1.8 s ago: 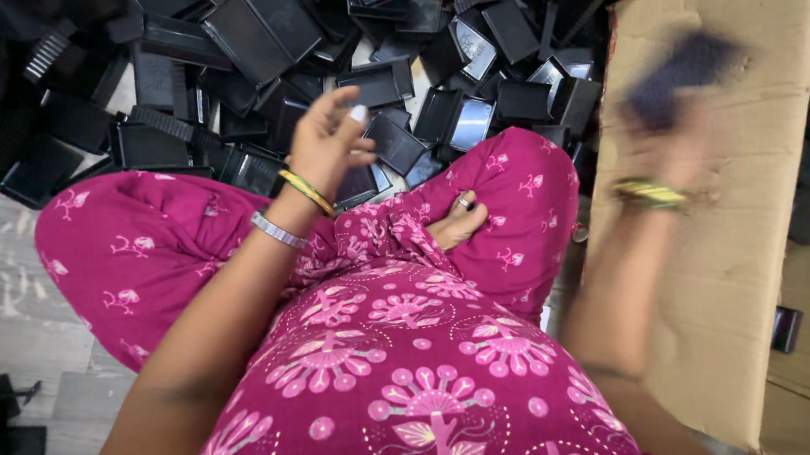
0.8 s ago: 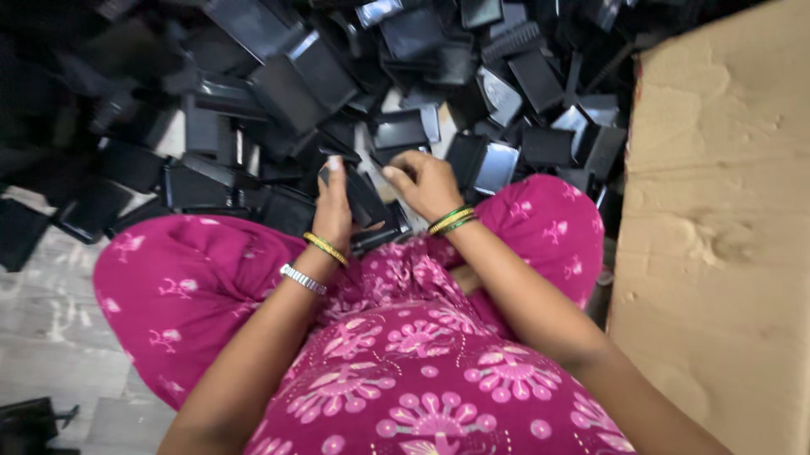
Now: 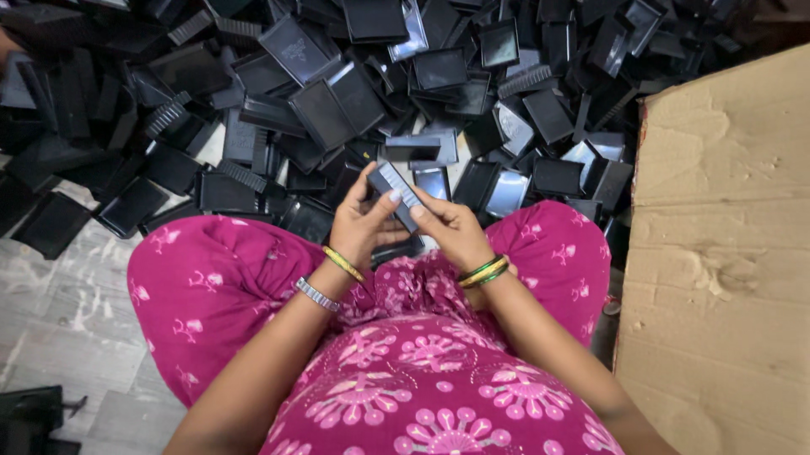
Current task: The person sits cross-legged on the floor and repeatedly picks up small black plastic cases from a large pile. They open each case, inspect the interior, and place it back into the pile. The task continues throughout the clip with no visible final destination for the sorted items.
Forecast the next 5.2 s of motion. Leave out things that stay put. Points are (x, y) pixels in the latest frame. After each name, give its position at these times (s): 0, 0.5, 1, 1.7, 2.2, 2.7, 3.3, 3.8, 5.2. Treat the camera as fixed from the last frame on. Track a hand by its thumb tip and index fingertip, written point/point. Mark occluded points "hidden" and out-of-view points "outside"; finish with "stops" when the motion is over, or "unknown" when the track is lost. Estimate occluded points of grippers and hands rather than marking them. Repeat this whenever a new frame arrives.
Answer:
smooth black case half: (392, 202) (439, 217) hidden hidden hidden hidden hidden hidden hidden
ribbed black case half: (402, 190) (440, 217) hidden hidden hidden hidden hidden hidden hidden
smooth black case half: hidden hidden (403, 163) (382, 197) (381, 205) (386, 199) (405, 211) (697, 148) hidden
ribbed black case half: hidden hidden hidden hidden (476, 111) (403, 187) (413, 208) (697, 148) hidden
left hand: (392, 195)/(376, 165) (412, 205)/(416, 186) (379, 205)/(382, 198) (382, 198)/(390, 187) (376, 195)/(370, 177) (381, 191)/(371, 159) (397, 205)/(392, 177) (404, 198)/(407, 183) (386, 181)/(387, 158)
right hand: (413, 215)/(408, 188) (460, 227)/(448, 218) (801, 182)/(754, 156) (396, 211)/(402, 209) (462, 145)/(467, 133) (425, 210)/(416, 185) (416, 238)/(416, 202) (693, 174)/(665, 169) (453, 180)/(451, 151)

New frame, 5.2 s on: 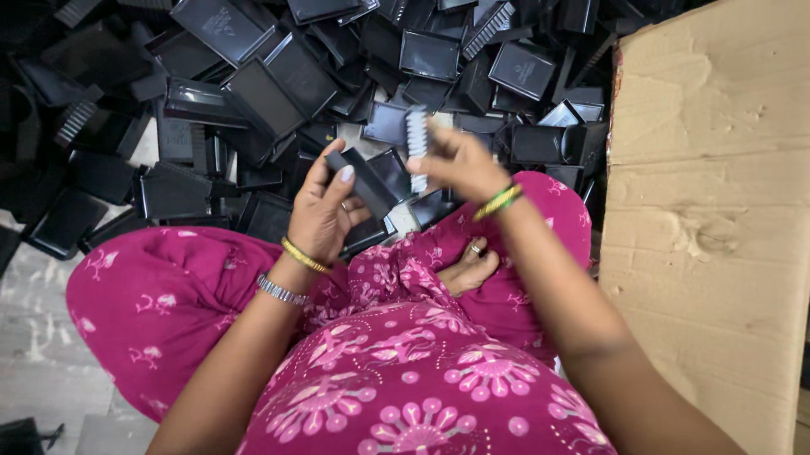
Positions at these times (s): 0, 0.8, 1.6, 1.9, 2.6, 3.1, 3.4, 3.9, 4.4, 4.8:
smooth black case half: (364, 183) (401, 211) hidden hidden hidden hidden hidden hidden hidden hidden
ribbed black case half: (418, 149) (401, 211) hidden hidden hidden hidden hidden hidden hidden hidden
smooth black case half: hidden (433, 155) (433, 155) (434, 153) (382, 174) (370, 185) (368, 199) (373, 209) (391, 217) (431, 211)
ribbed black case half: hidden (481, 140) (481, 140) (481, 140) (481, 140) (478, 133) (466, 142) (398, 217) (399, 214) (431, 211)
left hand: (345, 173)/(344, 144) (373, 195)/(380, 179) (366, 190)/(376, 186) (364, 192)/(373, 188) (371, 180)/(369, 158) (349, 164)/(354, 141) (334, 165)/(366, 153) (358, 189)/(364, 164) (386, 203)/(379, 172) (399, 196)/(401, 182)
right hand: (420, 162)/(415, 127) (420, 232)/(404, 215) (439, 154)/(459, 151) (443, 163)/(461, 156) (388, 210)/(395, 217) (491, 138)/(495, 132) (462, 132)/(472, 125) (410, 200)/(404, 175) (395, 239)/(397, 188) (455, 220)/(447, 210)

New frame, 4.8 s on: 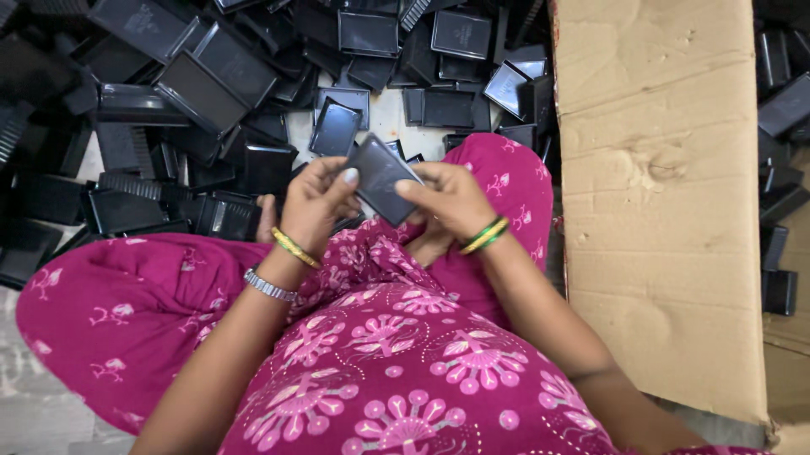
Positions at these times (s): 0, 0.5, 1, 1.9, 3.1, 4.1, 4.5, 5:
smooth black case half: hidden hidden (338, 168) (388, 142) (318, 177) (362, 186) hidden hidden
ribbed black case half: (448, 109) (448, 109) (448, 109) (448, 109) (350, 127) (364, 187) hidden hidden
ribbed black case half: hidden hidden (470, 104) (470, 104) (470, 104) (470, 104) (470, 104) (445, 92)
left hand: (353, 172)/(355, 159) (330, 165)/(337, 154) (322, 157)/(329, 146) (284, 177)/(326, 170) (310, 169)/(296, 141) (333, 172)/(339, 158) (327, 171)/(331, 157) (340, 149)/(330, 130)
right hand: (410, 187)/(403, 179) (571, 72)/(573, 67) (358, 168)/(363, 157) (404, 136)/(400, 128) (367, 146)/(362, 116) (392, 197)/(382, 183) (666, 61)/(689, 48) (437, 116)/(464, 83)

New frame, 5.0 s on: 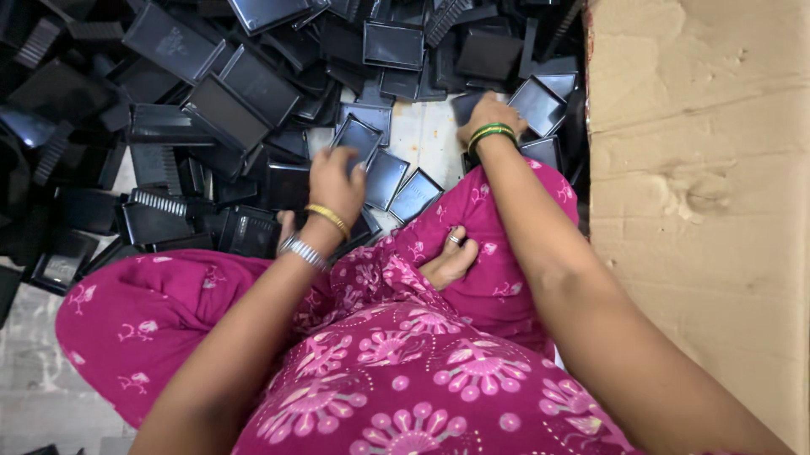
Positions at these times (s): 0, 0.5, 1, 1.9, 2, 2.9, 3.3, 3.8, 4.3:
smooth black case half: (356, 140) (358, 150) (340, 178) hidden hidden hidden hidden hidden hidden
ribbed black case half: (468, 107) (392, 129) (351, 176) hidden hidden hidden hidden hidden hidden
smooth black case half: hidden hidden (366, 128) (366, 128) (366, 128) (316, 189) (321, 192) (311, 187) (334, 196)
ribbed black case half: hidden hidden hidden hidden hidden (372, 97) (368, 116) (356, 205) (380, 184)
left hand: (360, 164)/(350, 146) (361, 141)/(348, 133) (358, 198)/(332, 139) (306, 190)/(310, 178) (291, 189)/(300, 182) (277, 172)/(296, 152) (312, 183)/(294, 156) (314, 190)/(302, 155) (316, 193)/(311, 167)
right hand: (460, 130)/(489, 96) (403, 151)/(404, 128) (371, 209)/(365, 162) (740, 108)/(756, 77) (613, 84)/(634, 55) (364, 111)/(372, 89) (382, 141)/(383, 127) (375, 211)/(369, 169) (372, 227)/(370, 172)

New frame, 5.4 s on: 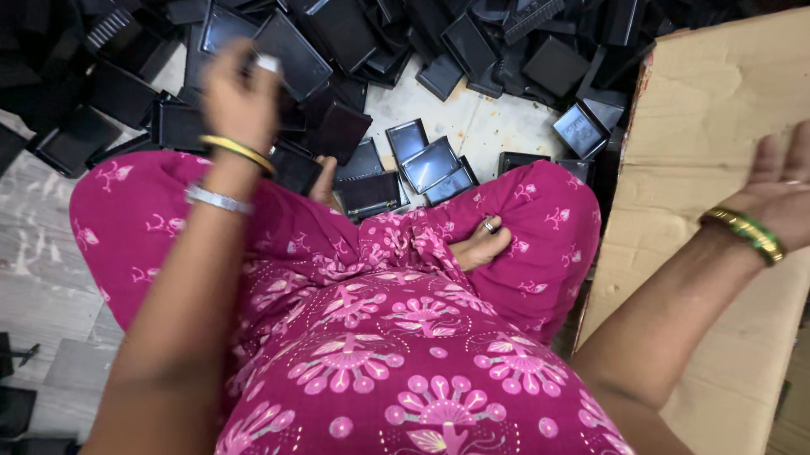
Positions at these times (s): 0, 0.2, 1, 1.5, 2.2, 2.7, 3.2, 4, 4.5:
smooth black case half: hidden hidden (450, 137) (325, 146) (300, 145) (367, 159) (395, 164) hidden hidden
ribbed black case half: hidden hidden hidden (476, 119) (455, 110) (386, 143) (412, 163) hidden hidden
left hand: (270, 67)/(248, 43) (237, 79)/(188, 53) (383, 153)/(386, 126) (339, 143)/(334, 124) (264, 122)/(286, 101) (364, 153)/(351, 110) (400, 172)/(385, 119) (313, 114)/(316, 104) (348, 144)/(357, 144)
right hand: outside/(798, 126) (711, 103)/(705, 94) (469, 111)/(475, 106) (364, 175)/(354, 157) (461, 112)/(477, 85) (401, 175)/(400, 141) (407, 197)/(407, 142) (736, 127)/(733, 116) (425, 123)/(427, 106)

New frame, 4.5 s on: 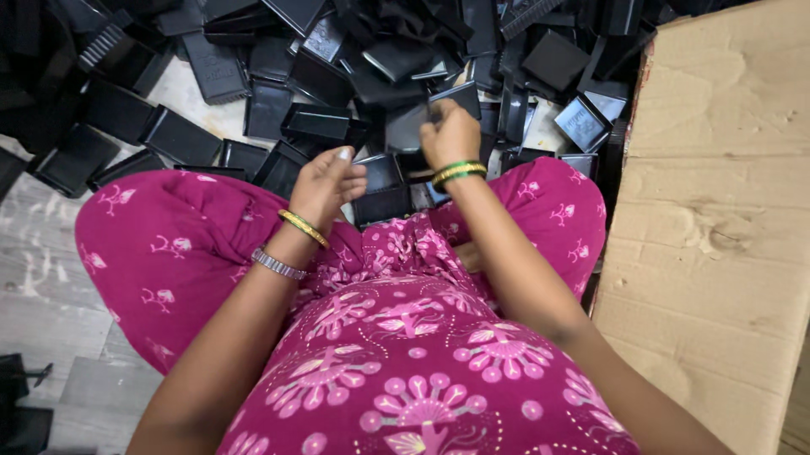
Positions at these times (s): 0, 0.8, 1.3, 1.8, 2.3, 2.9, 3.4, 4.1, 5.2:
smooth black case half: (456, 104) (368, 173) (375, 185) (359, 171) (400, 193) (648, 117) hidden hidden hidden
ribbed black case half: hidden (395, 141) (406, 200) (412, 207) (409, 191) (648, 117) hidden hidden hidden
smooth black case half: hidden hidden (482, 162) (482, 162) (482, 162) (482, 162) (465, 156) (327, 178) (397, 179)
ribbed black case half: hidden hidden hidden hidden hidden hidden (370, 174) (370, 174) (408, 174)
left hand: (348, 151)/(357, 149) (362, 161)/(353, 135) (368, 168)/(357, 140) (349, 157)/(352, 145) (399, 191)/(396, 160) (368, 147)/(368, 126) (336, 150)/(332, 132) (288, 145)/(313, 131) (372, 162)/(371, 136)
right hand: (424, 125)/(427, 108) (424, 144)/(430, 125) (394, 225)/(412, 142) (421, 200)/(413, 166) (399, 226)/(403, 166) (632, 135)/(626, 142) (472, 176)/(478, 162) (389, 197)/(377, 172) (414, 205)/(418, 169)

